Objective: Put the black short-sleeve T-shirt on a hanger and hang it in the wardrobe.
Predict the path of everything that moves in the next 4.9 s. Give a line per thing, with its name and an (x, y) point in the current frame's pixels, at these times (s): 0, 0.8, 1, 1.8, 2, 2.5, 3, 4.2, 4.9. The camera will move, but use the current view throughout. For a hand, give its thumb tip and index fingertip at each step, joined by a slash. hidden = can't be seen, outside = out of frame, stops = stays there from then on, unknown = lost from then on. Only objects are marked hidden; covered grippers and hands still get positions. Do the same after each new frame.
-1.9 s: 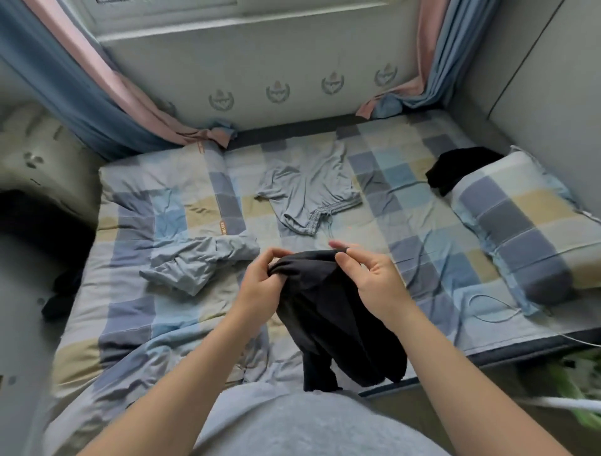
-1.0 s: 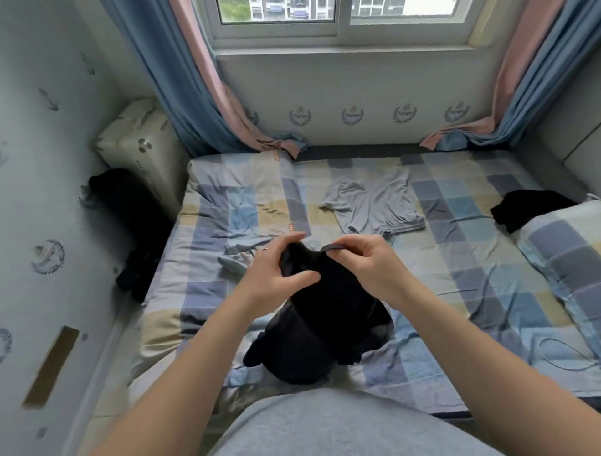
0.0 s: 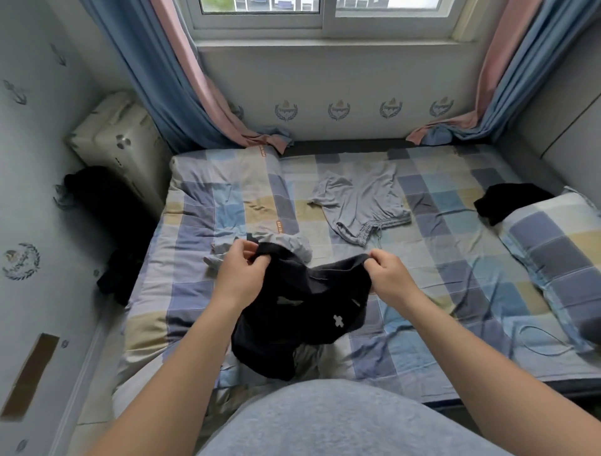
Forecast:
black short-sleeve T-shirt: (299, 306) (299, 305) (280, 307) (295, 298) (300, 291) (334, 311) (290, 306) (315, 311) (287, 312)
left hand: (268, 252)/(261, 251) (286, 259)/(291, 269) (278, 235)/(292, 248) (242, 209)/(265, 219) (252, 223)/(255, 215) (329, 294)/(323, 281) (278, 243)/(289, 256) (307, 261)/(318, 252) (290, 271)/(300, 259)
right hand: (368, 263)/(368, 272) (363, 224)/(353, 228) (354, 233)/(347, 230) (355, 292)/(346, 300) (347, 273)/(355, 288) (346, 213)/(337, 223) (308, 320)/(314, 296) (344, 286)/(321, 248) (315, 306)/(294, 289)

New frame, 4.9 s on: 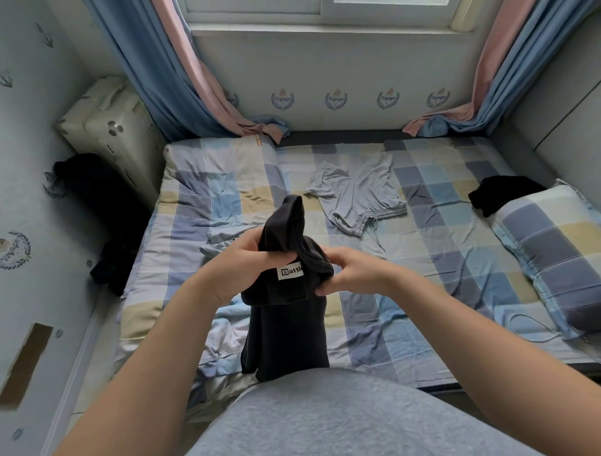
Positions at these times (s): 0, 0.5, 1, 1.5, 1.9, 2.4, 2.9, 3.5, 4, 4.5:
black short-sleeve T-shirt: (289, 296) (307, 284) (337, 297) (333, 256) (354, 275) (465, 382) outside hidden hidden hidden
left hand: (294, 256)/(303, 244) (275, 220)/(280, 218) (343, 273)/(329, 260) (310, 241)/(286, 226) (295, 254)/(299, 244) (486, 342)/(496, 358) outside unknown
right hand: (317, 291)/(296, 275) (326, 260)/(327, 262) (341, 206)/(340, 217) (376, 170)/(374, 179) (439, 198)/(432, 204) (538, 379)/(554, 370) outside unknown

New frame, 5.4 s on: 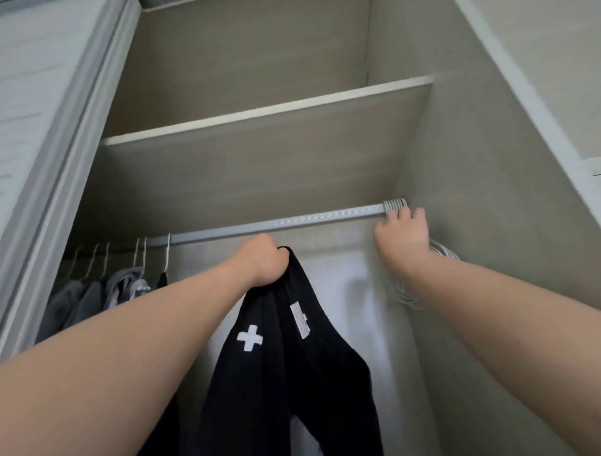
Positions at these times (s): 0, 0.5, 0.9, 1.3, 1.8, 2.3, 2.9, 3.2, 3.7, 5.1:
black short-sleeve T-shirt: (286, 362) (278, 361) (212, 365) outside hidden hidden hidden hidden hidden hidden
white wire hanger: hidden (384, 262) (362, 263) (383, 343) (487, 358) hidden hidden hidden hidden hidden
left hand: (276, 250)/(269, 270) (247, 243)/(239, 256) (217, 197)/(208, 219) (148, 169)/(127, 195) unknown
right hand: (390, 232)/(385, 226) (404, 220)/(400, 216) (377, 238)/(378, 234) (395, 231)/(406, 245) (460, 137)/(483, 145) unknown

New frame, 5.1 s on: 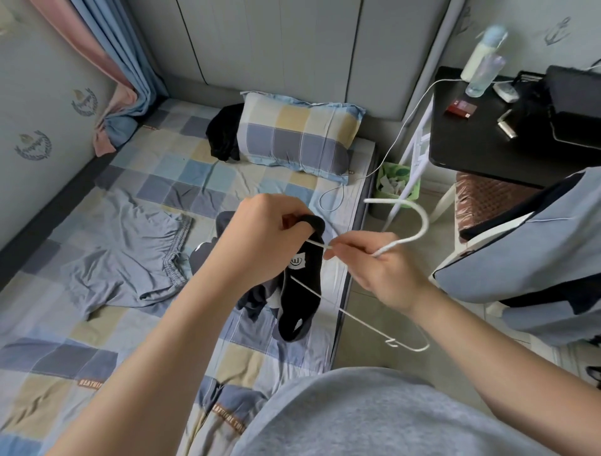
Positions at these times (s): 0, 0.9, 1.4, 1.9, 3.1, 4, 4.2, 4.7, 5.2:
black short-sleeve T-shirt: (286, 287) (313, 312) (309, 299) (293, 295) (281, 295) (275, 289) (277, 299) (316, 303) (336, 300)
white wire hanger: (349, 277) (369, 267) (335, 230) (319, 217) (292, 240) (283, 231) (285, 242) (333, 246) (369, 245)
left hand: (304, 222)/(317, 226) (310, 265)/(296, 265) (290, 239)/(286, 252) (286, 230)/(284, 254) (247, 255)/(263, 252) (236, 253)/(246, 245) (241, 257)/(253, 253) (277, 253)/(291, 258) (246, 240)/(254, 238)
right hand: (334, 243)/(324, 256) (370, 218)/(376, 256) (383, 226)/(380, 218) (313, 263)/(309, 260) (380, 263)/(376, 269) (384, 241)/(379, 247) (391, 238)/(382, 242) (339, 240)/(351, 243) (371, 231)/(393, 255)

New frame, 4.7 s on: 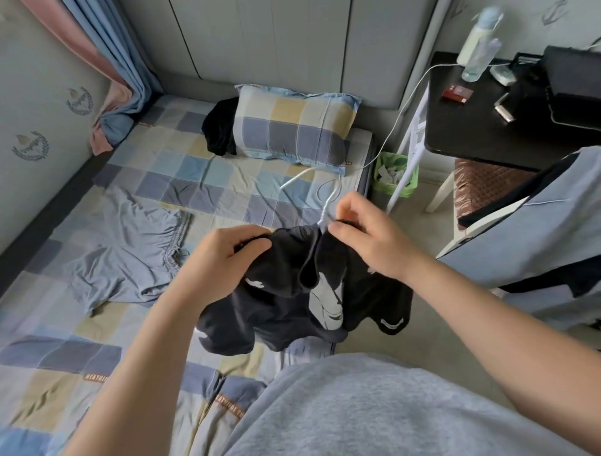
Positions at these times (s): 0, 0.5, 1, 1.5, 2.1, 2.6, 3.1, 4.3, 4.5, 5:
black short-sleeve T-shirt: (305, 287) (326, 285) (315, 278) (304, 284) (310, 290) (338, 299) (341, 314) (337, 300) (334, 299) (312, 273)
white wire hanger: (321, 230) (357, 228) (351, 226) (346, 235) (360, 245) (366, 252) (362, 260) (366, 251) (369, 248) (327, 212)
left hand: (266, 240)/(279, 243) (236, 228)/(245, 226) (196, 238)/(207, 226) (192, 223)/(192, 210) (194, 230)/(195, 222) (266, 242)/(274, 239) (276, 239)/(276, 269) (268, 239)/(281, 234) (272, 235)/(282, 229) (226, 221)/(235, 218)
right hand: (327, 225)/(339, 227) (358, 214)/(381, 238) (364, 214)/(371, 240) (360, 230)/(365, 255) (376, 241)/(388, 265) (376, 246)/(387, 269) (370, 252)/(383, 278) (379, 245)/(379, 268) (380, 239)/(381, 263) (399, 265)/(388, 247)

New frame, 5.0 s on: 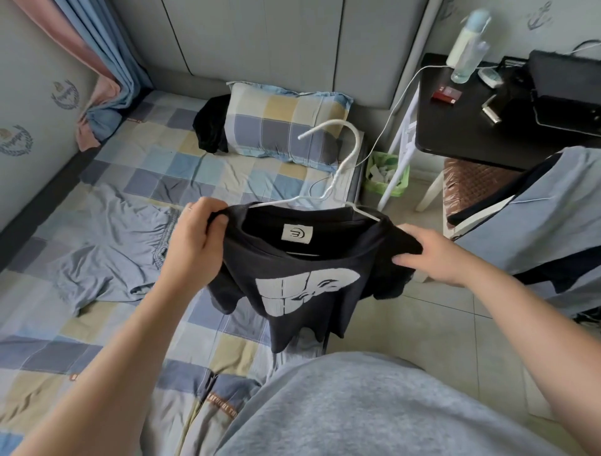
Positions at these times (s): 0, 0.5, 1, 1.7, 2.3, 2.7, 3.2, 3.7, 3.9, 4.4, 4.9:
black short-sleeve T-shirt: (305, 268) (304, 264) (301, 273) (302, 262) (321, 259) (439, 286) outside outside outside outside outside
white wire hanger: (321, 207) (297, 198) (328, 210) (298, 205) (357, 204) (486, 237) outside outside outside outside outside
left hand: (219, 216)/(228, 212) (197, 217)/(208, 208) (232, 217)/(241, 212) (198, 220)/(209, 214) (260, 205)/(272, 205) (398, 212)/(400, 210) outside outside outside outside outside
right hand: (391, 260)/(380, 243) (403, 241)/(405, 240) (371, 215)/(360, 213) (409, 221)/(405, 215) (420, 229)/(419, 229) (551, 284)/(552, 301) outside outside outside outside outside

